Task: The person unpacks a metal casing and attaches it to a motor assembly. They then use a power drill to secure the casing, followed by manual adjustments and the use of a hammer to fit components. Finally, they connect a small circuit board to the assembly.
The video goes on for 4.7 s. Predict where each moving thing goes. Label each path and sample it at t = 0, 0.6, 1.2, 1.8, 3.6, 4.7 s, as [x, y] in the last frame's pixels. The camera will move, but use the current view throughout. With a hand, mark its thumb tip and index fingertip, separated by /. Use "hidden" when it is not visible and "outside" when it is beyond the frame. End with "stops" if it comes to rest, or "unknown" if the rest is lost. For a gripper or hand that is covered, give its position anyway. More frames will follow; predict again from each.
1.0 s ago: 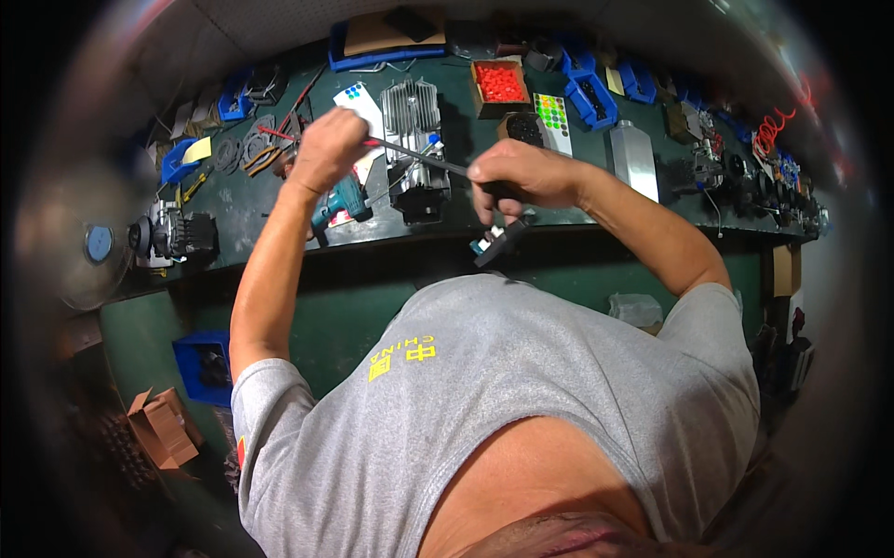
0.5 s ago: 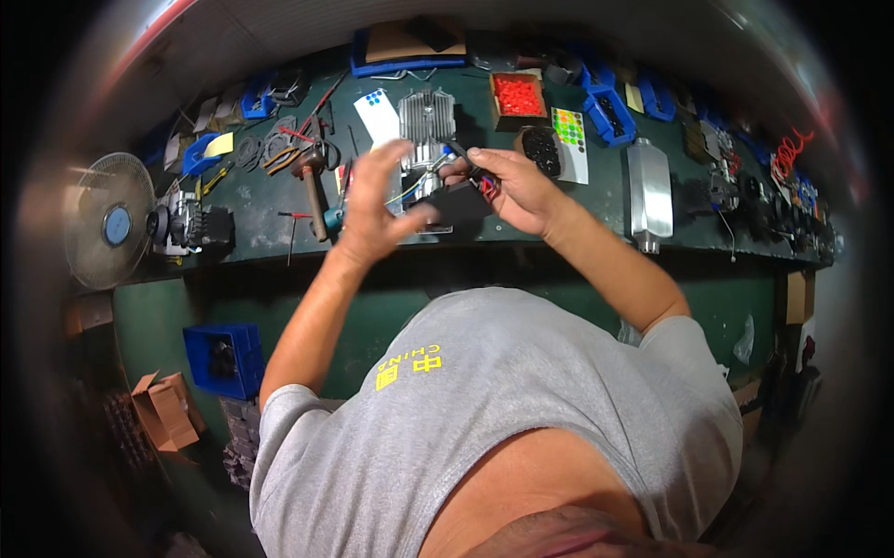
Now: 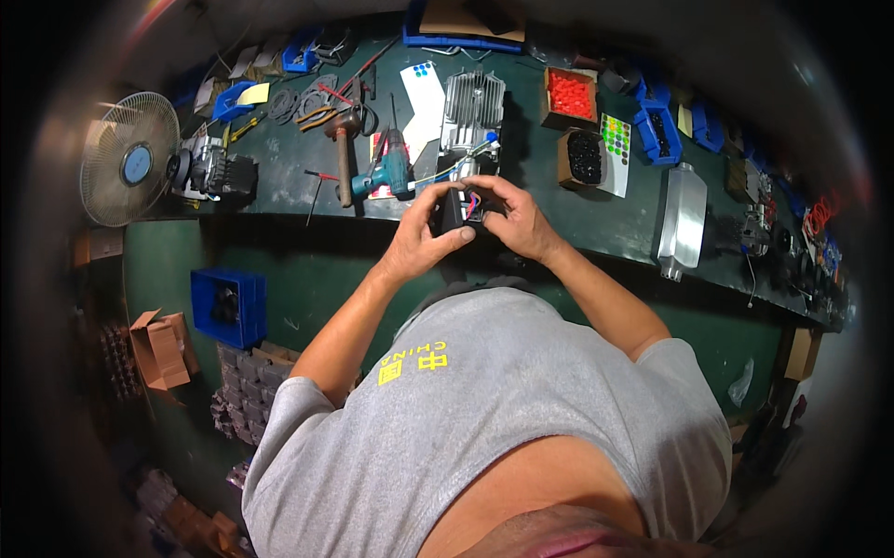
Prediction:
black circuit board module with cable: [454, 211] [436, 224] [415, 219] [434, 183] [439, 193] [539, 146]
multicolored wires with white plug: [430, 177] [430, 177] [413, 176] [443, 157] [449, 185] [502, 153]
left hand: [473, 236]/[465, 192] [443, 245]/[435, 201] [428, 241]/[418, 200] [444, 202]/[437, 160] [428, 217]/[433, 170] [474, 159]/[474, 159]
right hand: [480, 210]/[469, 182] [465, 219]/[458, 221] [425, 178]/[420, 170] [455, 157]/[455, 163] [435, 205]/[449, 197] [557, 139]/[533, 132]

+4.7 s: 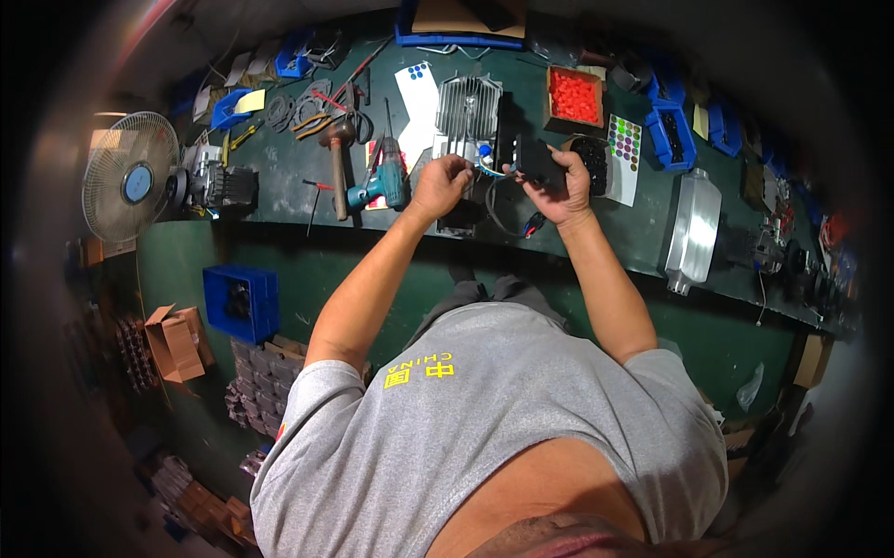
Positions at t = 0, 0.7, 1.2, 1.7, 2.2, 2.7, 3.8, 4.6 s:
black circuit board module with cable: [536, 160] [448, 217] [469, 198] [558, 189] [546, 196] [543, 198] [540, 192] [566, 168]
multicolored wires with white plug: [493, 173] hidden hidden hidden hidden hidden [497, 201] [496, 177]
thin wire with red plug: hidden hidden [519, 112] [534, 151] [527, 162] [527, 166] [518, 164] [549, 147]
left hand: [470, 172]/[470, 171] [471, 174]/[471, 173] [509, 124]/[501, 125] [526, 152]/[534, 149] [522, 165]/[526, 159] [520, 170]/[525, 164] [511, 171]/[530, 153] [478, 173]/[473, 164]
right hand: [556, 153]/[531, 145] [426, 243]/[436, 231] [499, 194]/[494, 200] [570, 176]/[556, 188] [563, 184]/[545, 195] [557, 185]/[543, 197] [548, 175]/[540, 197] [574, 168]/[565, 183]

